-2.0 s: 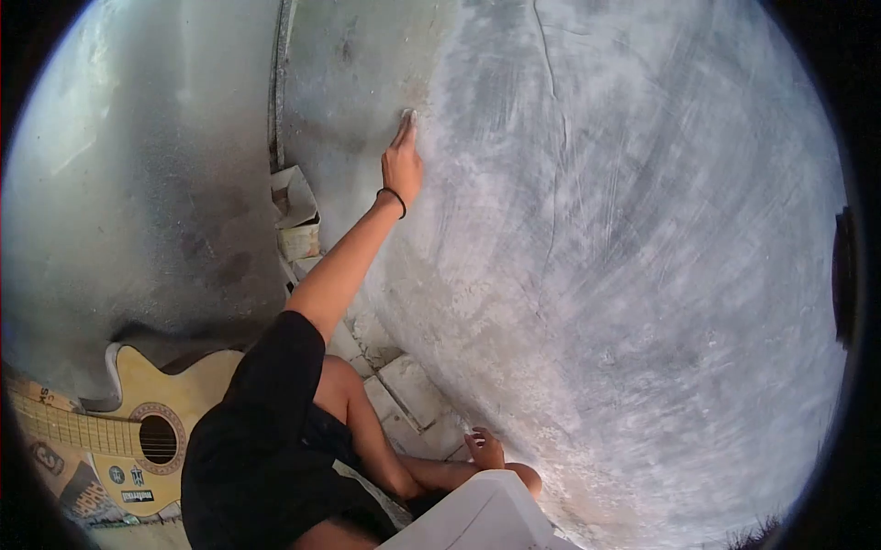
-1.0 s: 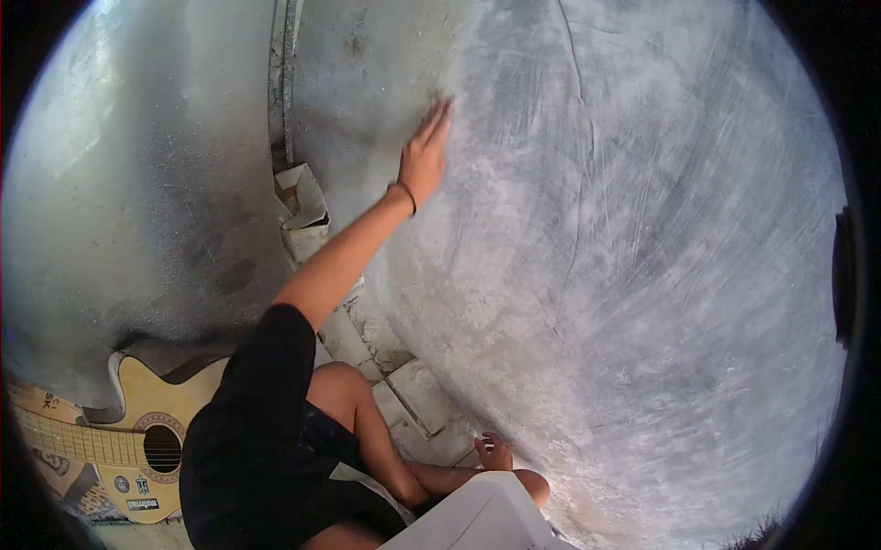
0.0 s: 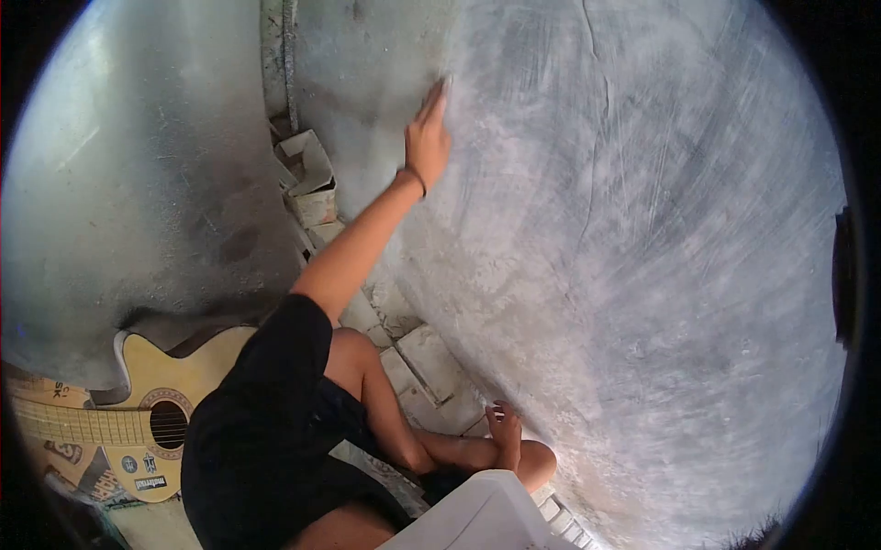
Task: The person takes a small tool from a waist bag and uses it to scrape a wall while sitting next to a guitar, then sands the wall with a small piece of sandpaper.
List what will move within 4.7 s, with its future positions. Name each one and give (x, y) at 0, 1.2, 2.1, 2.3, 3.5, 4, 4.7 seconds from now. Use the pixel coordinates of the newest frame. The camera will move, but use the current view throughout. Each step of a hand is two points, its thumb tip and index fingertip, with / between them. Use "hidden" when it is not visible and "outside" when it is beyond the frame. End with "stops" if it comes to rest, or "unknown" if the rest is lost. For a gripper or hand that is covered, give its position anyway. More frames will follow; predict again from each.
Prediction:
small reddish piece of sandpaper: (446, 87) (431, 120) (439, 100) (421, 146) (440, 96) (436, 103) (427, 133)
left hand: (438, 115)/(446, 76) (424, 144)/(435, 109) (431, 133)/(442, 97) (415, 167)/(422, 136) (430, 134)/(440, 102) (429, 143)/(434, 107) (423, 168)/(421, 132)
right hand: (488, 408)/(495, 402) (360, 336)/(364, 320) (351, 327)/(355, 314) (341, 333)/(344, 318) (353, 330)/(357, 316) (354, 332)/(357, 320) (345, 334)/(356, 319)

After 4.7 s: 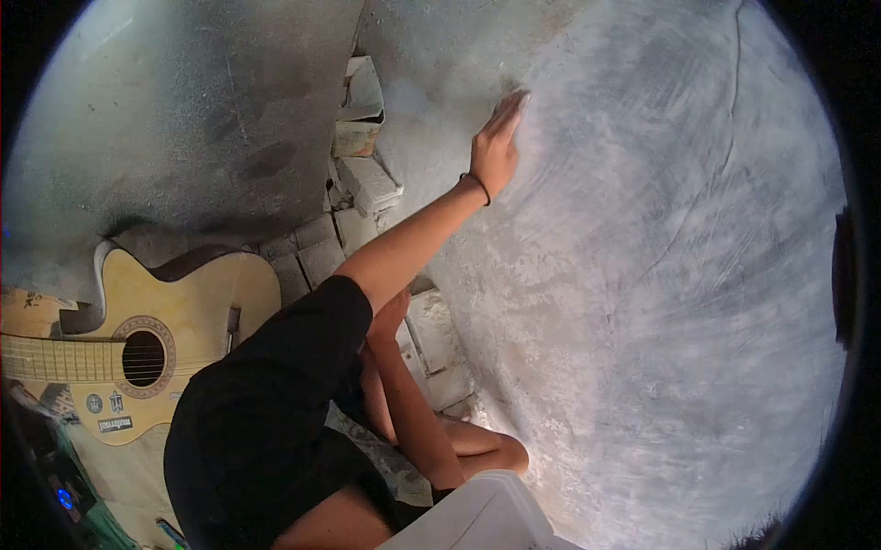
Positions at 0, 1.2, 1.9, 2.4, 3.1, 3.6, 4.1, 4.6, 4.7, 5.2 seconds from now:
small reddish piece of sandpaper: (523, 102) (478, 154) (460, 169) (440, 223) (526, 337) (530, 288) (532, 243) (491, 96) (488, 80) (497, 105)
left hand: (504, 135)/(518, 98) (466, 179)/(480, 148) (452, 184)/(462, 169) (435, 222)/(439, 199) (585, 332)/(585, 304) (670, 351)/(677, 314) (550, 241)/(562, 203) (491, 101)/(496, 91) (487, 91)/(492, 79) (494, 125)/(497, 103)
right hand: (362, 287)/(377, 272) (355, 290)/(373, 275) (371, 293)/(376, 286) (471, 478)/(481, 468) (406, 510)/(424, 510) (408, 510)/(424, 506) (401, 510)/(418, 506) (464, 493)/(483, 490) (474, 490)/(491, 486) unknown

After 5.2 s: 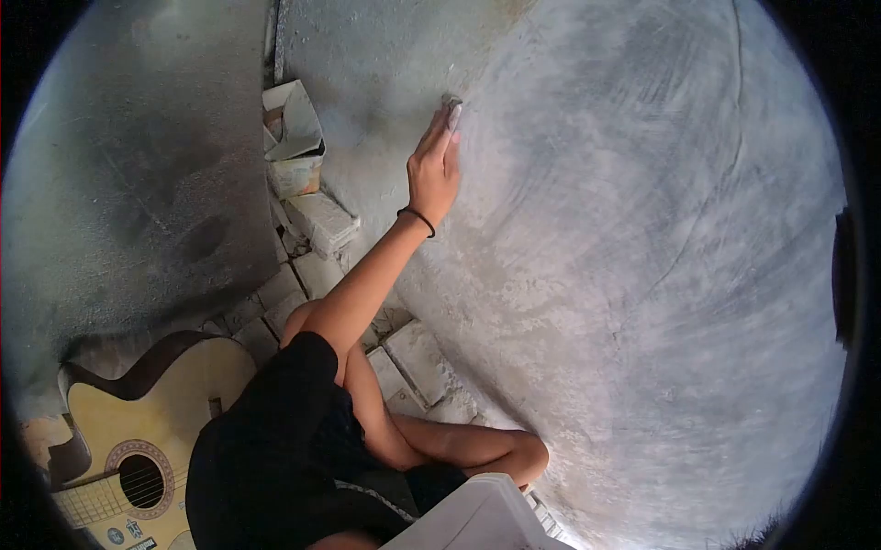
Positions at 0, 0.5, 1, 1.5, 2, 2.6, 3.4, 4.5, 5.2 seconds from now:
small reddish piece of sandpaper: (454, 117) (455, 159) (462, 168) (452, 138) (456, 150) (465, 150) (448, 175) (501, 198) (504, 194)
left hand: (454, 142)/(454, 115) (448, 164)/(452, 136) (459, 178)/(460, 150) (453, 168)/(457, 142) (457, 172)/(461, 150) (464, 174)/(468, 146) (458, 193)/(457, 173) (497, 208)/(502, 178) (497, 206)/(508, 178)

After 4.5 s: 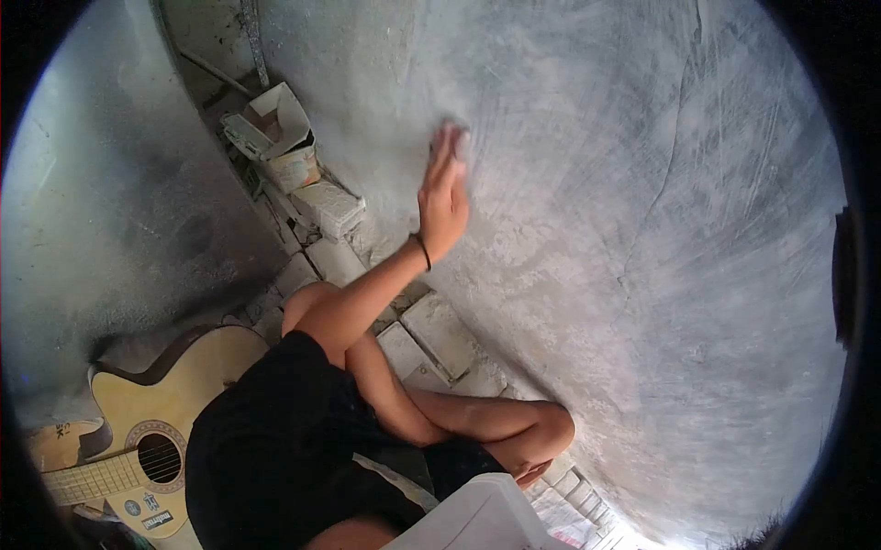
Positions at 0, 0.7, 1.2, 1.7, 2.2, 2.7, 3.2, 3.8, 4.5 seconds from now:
small reddish piece of sandpaper: (461, 144) (461, 139) (454, 80) (429, 170) (397, 161) (386, 160) (387, 161) (401, 153) (420, 130)
left hand: (460, 155)/(457, 123) (458, 153)/(462, 121) (457, 119)/(458, 83) (417, 176)/(428, 167) (386, 157)/(396, 154) (375, 150)/(383, 152) (375, 152)/(382, 154) (399, 162)/(392, 150) (413, 120)/(406, 127)

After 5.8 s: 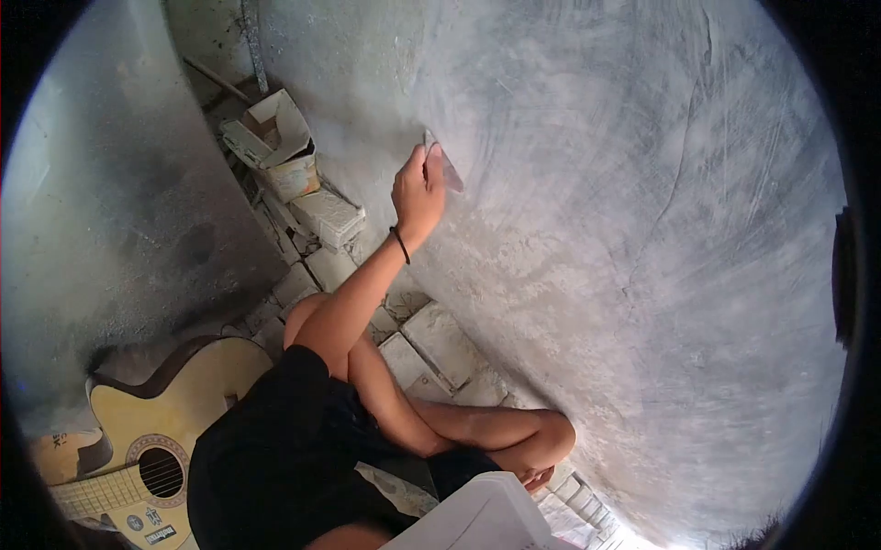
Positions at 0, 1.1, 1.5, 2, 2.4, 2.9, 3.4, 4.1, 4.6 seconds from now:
small reddish piece of sandpaper: (442, 162) (417, 141) (442, 165) (434, 157) (424, 151) (419, 153) (425, 164) (417, 163) (414, 171)
left hand: (433, 146)/(428, 158) (417, 136)/(418, 149) (424, 145)/(429, 153) (420, 144)/(423, 154) (426, 149)/(427, 161) (423, 154)/(422, 163) (425, 164)/(425, 170) (423, 163)/(425, 166) (416, 165)/(417, 176)

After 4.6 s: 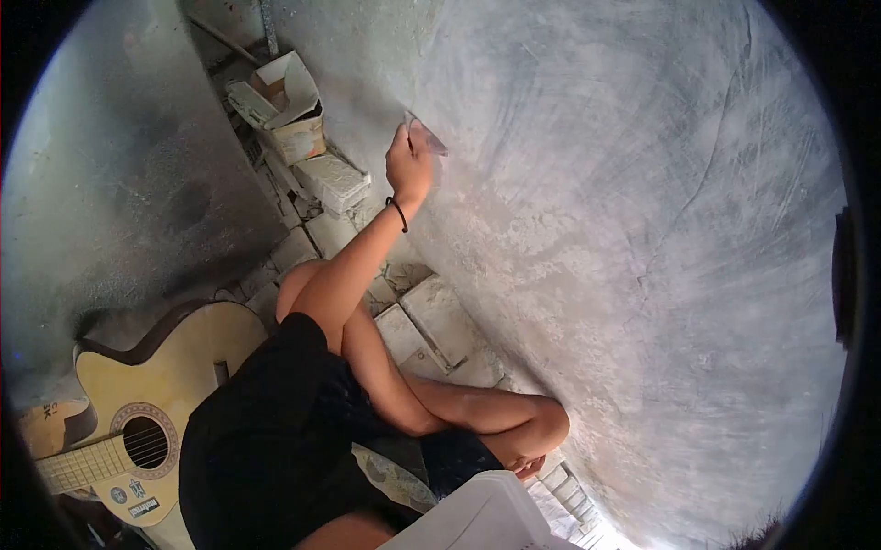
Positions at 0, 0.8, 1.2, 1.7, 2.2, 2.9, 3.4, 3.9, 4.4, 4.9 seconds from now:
small reddish piece of sandpaper: (425, 136) (443, 158) (432, 155) (432, 163) (433, 175) (438, 188) (441, 196) (444, 201) (442, 208) (433, 207)
left hand: (428, 130)/(429, 142) (437, 152)/(437, 160) (431, 149)/(431, 159) (435, 164)/(434, 170) (429, 166)/(430, 174) (439, 187)/(437, 194) (438, 192)/(435, 193) (437, 185)/(436, 198) (432, 191)/(427, 195) (424, 193)/(428, 193)

